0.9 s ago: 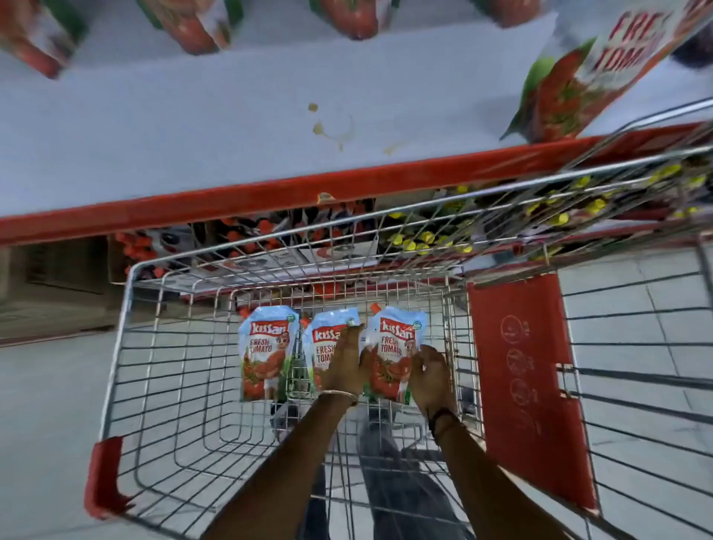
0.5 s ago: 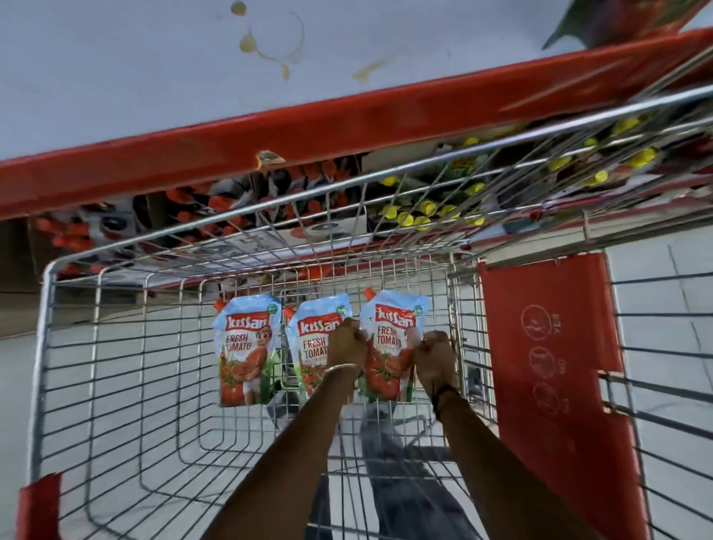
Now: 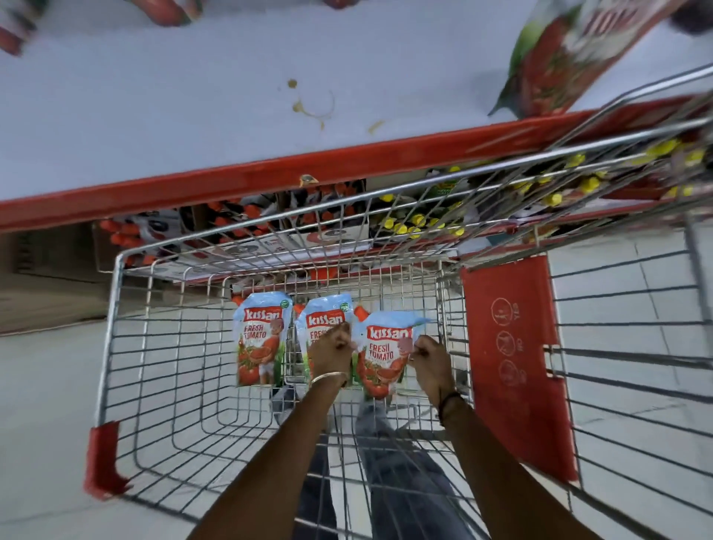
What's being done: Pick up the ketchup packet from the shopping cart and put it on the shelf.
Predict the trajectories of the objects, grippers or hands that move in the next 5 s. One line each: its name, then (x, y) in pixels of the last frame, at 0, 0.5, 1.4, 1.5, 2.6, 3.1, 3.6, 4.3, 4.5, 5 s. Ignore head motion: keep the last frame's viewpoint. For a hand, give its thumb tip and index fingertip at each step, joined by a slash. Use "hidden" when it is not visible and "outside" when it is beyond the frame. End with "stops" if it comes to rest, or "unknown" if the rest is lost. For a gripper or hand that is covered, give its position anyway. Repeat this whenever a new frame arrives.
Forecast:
Kissan tomato ketchup pouch: (387, 353) (379, 309) (369, 40) (369, 48) (406, 53) stops
Kissan tomato ketchup pouch: (323, 332) (323, 332) (323, 332) (323, 332) (323, 332) (329, 343) (324, 344) (172, 225) (86, 91) (155, 68)
left hand: (353, 344)/(354, 345) (325, 310)/(326, 320) (255, 26)/(245, 3) (258, 37)/(251, 10) (304, 337)/(290, 328) (317, 348)/(304, 339) (299, 363)/(284, 344) (61, 298)/outside outside (36, 89)/outside
right hand: (416, 360)/(413, 357) (438, 296)/(431, 312) outside/(447, 18) (466, 15)/(445, 30) (352, 335)/(355, 327) (336, 344)/(347, 344) (335, 357)/(328, 353) (162, 258)/(185, 223) (51, 100)/(74, 46) (148, 57)/(164, 28)

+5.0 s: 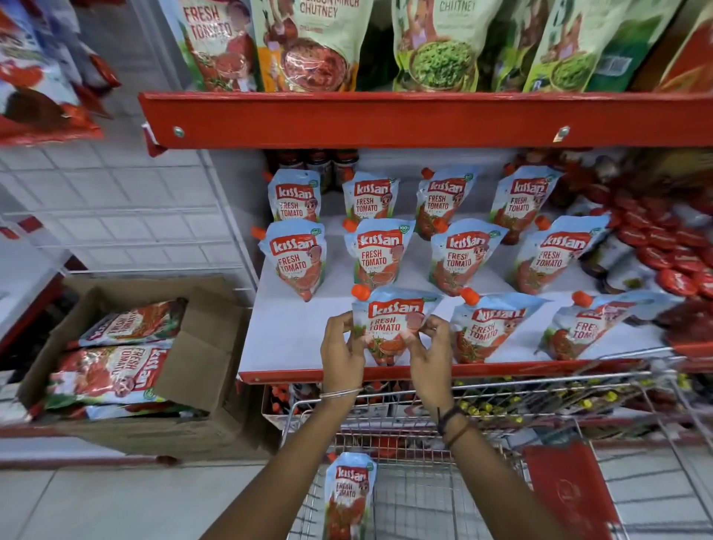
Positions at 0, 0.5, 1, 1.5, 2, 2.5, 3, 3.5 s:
Kissan tomato ketchup pouch: (349, 497) (349, 497) (349, 497) (349, 497) (354, 502) (346, 485) (312, 392) (295, 317)
left hand: (359, 333)/(357, 317) (356, 341)/(352, 325) (344, 429)/(334, 411) (338, 506)/(326, 506) (348, 502)/(337, 512) (331, 514)/(320, 497) (293, 434)/(277, 411) (272, 344)/(263, 322)
right hand: (408, 330)/(420, 323) (402, 335)/(412, 328) (383, 446)/(396, 424) (354, 512)/(356, 514) (356, 512)/(358, 508) (353, 504)/(363, 492) (320, 420)/(334, 400) (301, 333)/(315, 323)

